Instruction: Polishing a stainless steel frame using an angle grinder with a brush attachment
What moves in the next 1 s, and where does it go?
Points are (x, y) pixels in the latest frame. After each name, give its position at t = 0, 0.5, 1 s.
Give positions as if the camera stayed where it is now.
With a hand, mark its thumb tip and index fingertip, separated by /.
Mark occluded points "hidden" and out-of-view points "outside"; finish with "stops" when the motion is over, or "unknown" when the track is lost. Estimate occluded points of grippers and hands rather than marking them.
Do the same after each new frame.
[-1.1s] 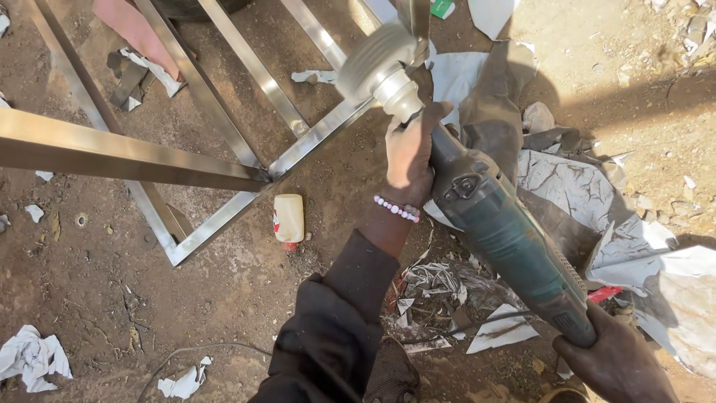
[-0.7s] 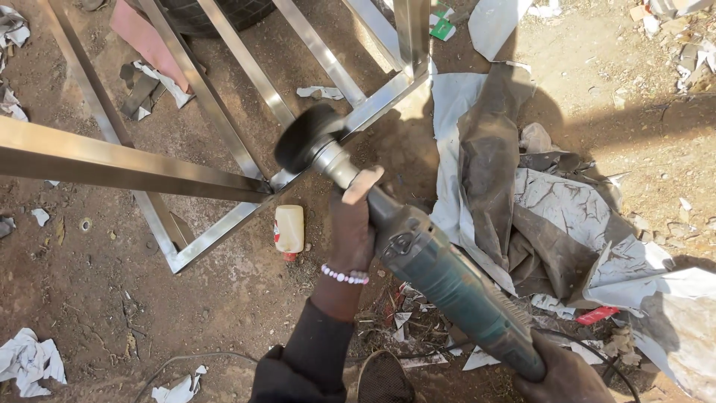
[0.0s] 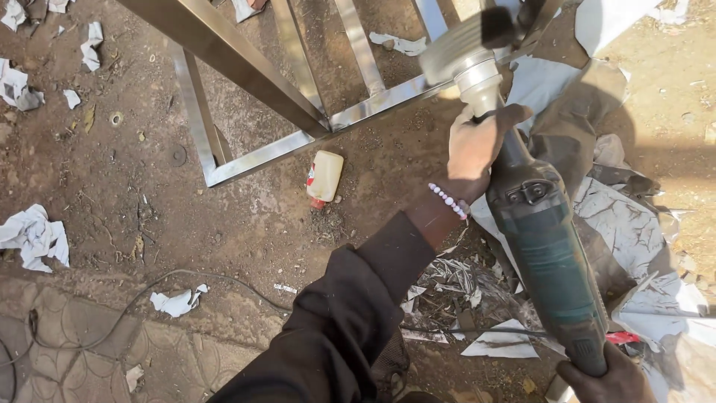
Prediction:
teal grinder with brush wheel: (535, 218) (453, 243) (453, 249)
left hand: (524, 113)/(505, 114) (427, 145)/(414, 141) (419, 158)/(407, 159)
right hand: (559, 365)/(573, 359) (516, 371)/(519, 355) (531, 369)/(533, 350)

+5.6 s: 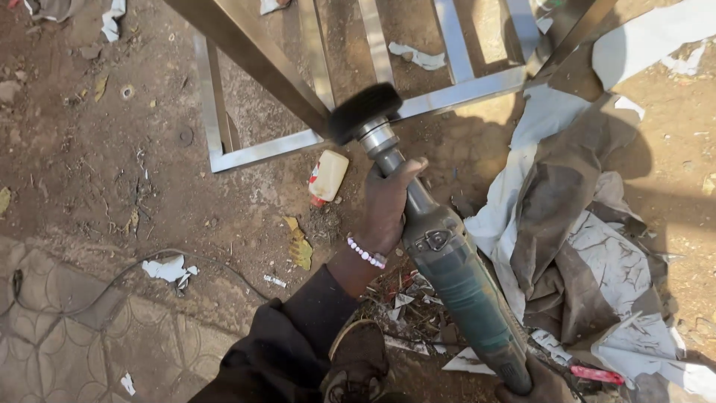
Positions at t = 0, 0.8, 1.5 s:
teal grinder with brush wheel: (445, 260) (501, 255) (464, 250)
left hand: (423, 161)/(414, 159) (503, 149)/(484, 149) (426, 160)/(414, 159)
right hand: (499, 384)/(507, 348) (526, 392)/(533, 377) (545, 369)/(552, 336)

